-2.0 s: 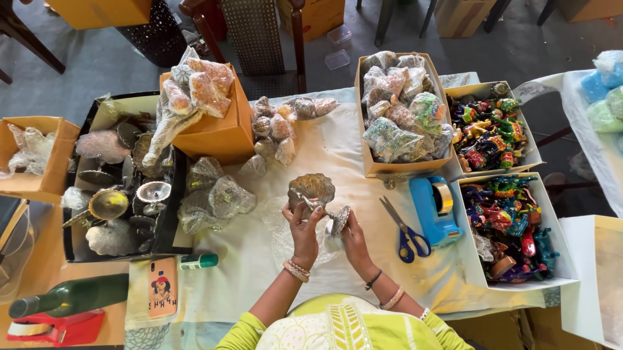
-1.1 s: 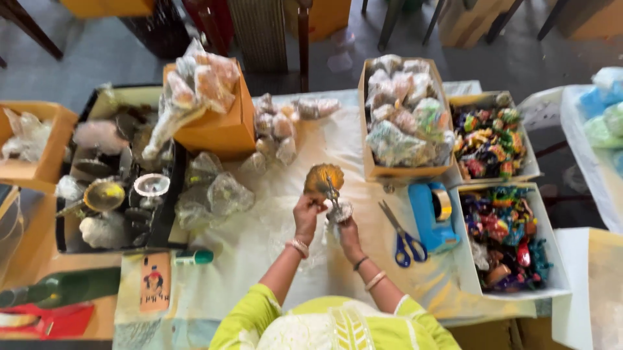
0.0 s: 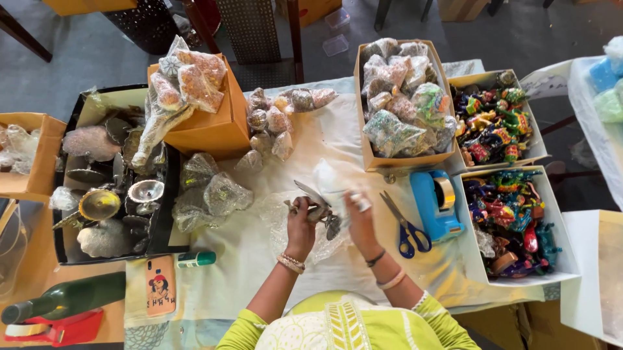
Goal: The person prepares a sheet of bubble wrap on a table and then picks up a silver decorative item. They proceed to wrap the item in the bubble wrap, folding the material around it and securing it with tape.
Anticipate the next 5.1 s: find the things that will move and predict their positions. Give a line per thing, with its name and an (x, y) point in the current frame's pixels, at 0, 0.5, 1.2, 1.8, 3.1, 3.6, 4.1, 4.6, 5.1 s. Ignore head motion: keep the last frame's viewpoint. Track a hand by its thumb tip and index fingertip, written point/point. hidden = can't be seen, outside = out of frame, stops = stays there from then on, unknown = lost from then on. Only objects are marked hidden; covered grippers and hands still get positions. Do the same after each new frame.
silver decorative stand: (317, 206) (323, 215) (327, 215) (330, 210) (328, 222) (330, 225) (332, 221) (329, 207) (328, 214)
white wiping cloth: (334, 185) (346, 210) (348, 208) (345, 225) (373, 223) (379, 221) (363, 213) (350, 207) (356, 200)
left hand: (302, 200)/(308, 202) (308, 199)/(318, 196) (315, 200)/(320, 210) (324, 197)/(325, 210) (317, 217)/(320, 183) (320, 209)/(322, 181) (337, 218)/(335, 189) (324, 206)/(306, 176) (308, 197)/(318, 194)
right hand: (343, 196)/(344, 190) (345, 225)/(337, 213) (342, 207)/(338, 202) (341, 219)/(336, 190) (341, 229)/(342, 225) (343, 226)/(342, 221) (344, 222)/(338, 215) (344, 201)/(340, 192) (347, 194)/(348, 193)

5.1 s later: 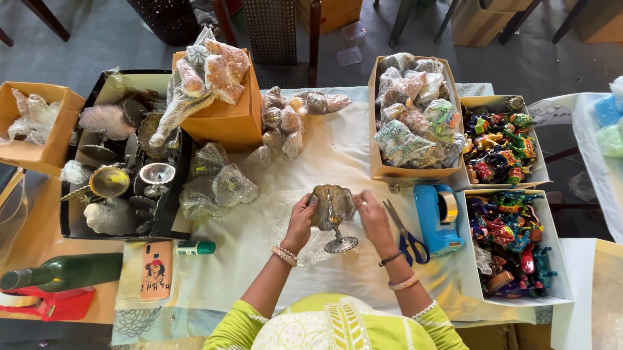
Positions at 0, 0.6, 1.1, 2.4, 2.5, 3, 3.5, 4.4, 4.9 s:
silver decorative stand: (333, 214) (330, 214) (336, 203) (310, 217) (308, 218) (311, 216) (312, 216) (311, 213) (307, 211)
white wiping cloth: (362, 203) (366, 230) (328, 213) (394, 223) stops
left hand: (315, 195)/(325, 193) (308, 195)/(317, 198) (310, 195)/(318, 197) (279, 206)/(297, 200) (274, 203)/(293, 201) (297, 209)/(293, 203) (297, 210)/(297, 203) (304, 212)/(293, 202) (303, 212)/(291, 203)
right hand: (354, 196)/(354, 196) (364, 224)/(362, 220) (329, 245)/(318, 228) (326, 240)/(332, 219) (320, 239)/(326, 219) (324, 237)/(326, 219) (327, 239)/(324, 209) (336, 198)/(335, 191) (312, 229)/(313, 217)

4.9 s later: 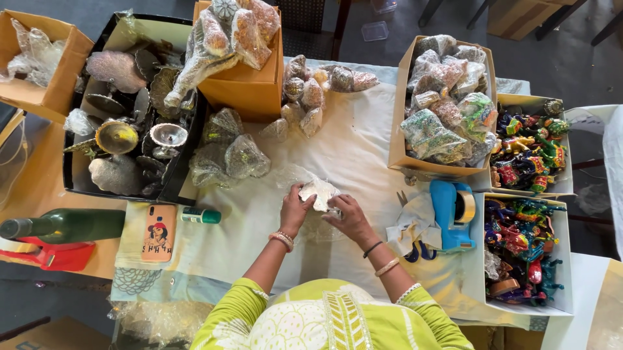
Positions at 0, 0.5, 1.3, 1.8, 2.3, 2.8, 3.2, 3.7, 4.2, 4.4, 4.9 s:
silver decorative stand: (320, 196) (319, 196) (325, 195) (320, 205) stops
left hand: (316, 197)/(304, 185) (282, 186)/(289, 159) (317, 197)/(318, 196) (317, 218)/(320, 207) (303, 202)/(312, 192) (311, 198)/(308, 199) (308, 204)/(310, 201) (314, 198)/(307, 187) (314, 201)/(311, 197) (309, 199)/(306, 191) (311, 210)/(313, 204)
right hand: (324, 217)/(327, 204) (318, 215)/(321, 201) (319, 213)/(321, 204) (316, 227)/(319, 195) (314, 234)/(320, 197) (313, 232)/(312, 203) (312, 231)/(318, 201) (313, 232)/(316, 202) (312, 231)/(319, 199) stops

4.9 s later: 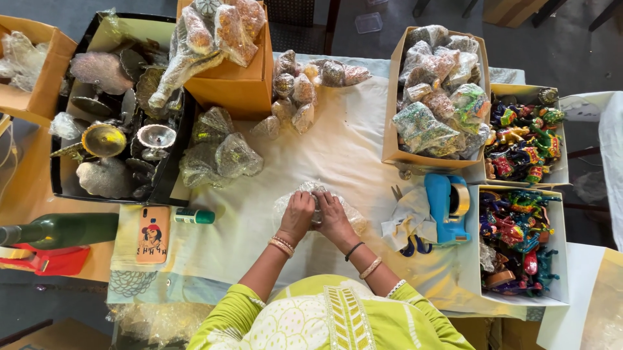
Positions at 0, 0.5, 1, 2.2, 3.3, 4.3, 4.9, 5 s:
silver decorative stand: (315, 203) (313, 205) (304, 204) (310, 205) (308, 204) (309, 199) (319, 193) (318, 191)
clear bubble wrap sheet: (318, 206) (316, 206) (311, 204) (317, 205) (315, 204) (315, 200) (324, 193) (323, 192)
left hand: (307, 207)/(309, 201) (305, 227)/(310, 216) (282, 205)/(283, 196) (306, 226)/(303, 213) (289, 200)/(290, 197) (295, 199)/(290, 198) (305, 194)/(306, 189) (303, 196)/(306, 189)
right hand: (308, 229)/(312, 193) (312, 227)/(307, 196) (311, 227)/(306, 198) (311, 230)/(300, 201) (310, 230)/(301, 202) (309, 226)/(301, 198) (315, 215)/(311, 189) (315, 215)/(311, 189)

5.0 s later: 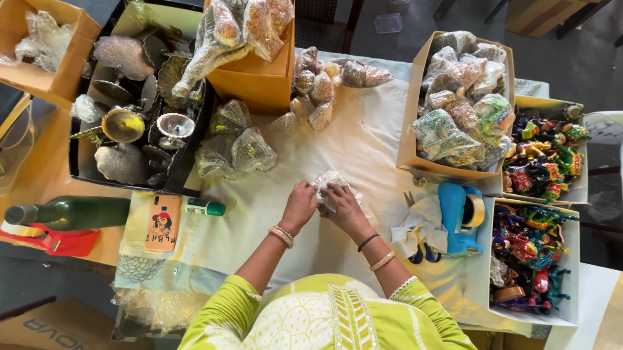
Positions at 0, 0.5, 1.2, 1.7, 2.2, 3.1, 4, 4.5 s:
left hand: (312, 197)/(315, 190) (313, 191)/(319, 191) (321, 183)/(323, 174) (316, 188)/(314, 182) (319, 189)/(319, 186) (320, 194)/(321, 192) (324, 192)/(316, 170) (329, 197)/(321, 184)
right hand: (323, 216)/(321, 190) (325, 217)/(321, 191) (325, 217)/(322, 189) (326, 217)/(324, 193) (326, 218)/(324, 195) (325, 219)/(324, 196) (330, 198)/(339, 188) (344, 183)/(348, 171)

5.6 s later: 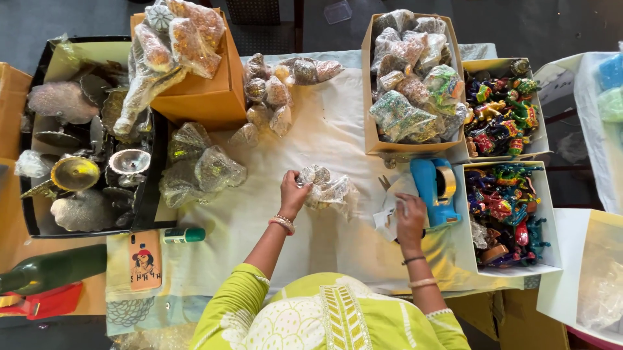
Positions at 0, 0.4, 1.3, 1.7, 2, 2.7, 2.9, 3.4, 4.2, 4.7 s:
clear bubble wrap sheet: (328, 191) (333, 185) (333, 185) (330, 185) (329, 188) (317, 186) (317, 187) (319, 185) (318, 182) (326, 181)
piece of clear tape: hidden hidden (456, 223) (442, 235) (402, 231) (310, 175) (311, 175) (314, 175) (314, 171) (320, 171)
left hand: (311, 183)/(299, 175) (310, 181)/(298, 172) (310, 179)/(299, 171) (309, 181)/(298, 173) (307, 183)/(295, 175) (309, 182)/(298, 174) (309, 182)/(299, 174) (310, 183)/(299, 174) (308, 183)/(305, 158) (309, 182)/(314, 165)
right hand: (396, 202)/(395, 196) (459, 214)/(465, 212) (457, 222)/(467, 221) (447, 229)/(445, 232) (408, 234)/(408, 234) (310, 184)/(313, 180) (312, 184)/(314, 178) (325, 182)/(323, 165) (318, 171)/(315, 167) (362, 168)/(360, 163)

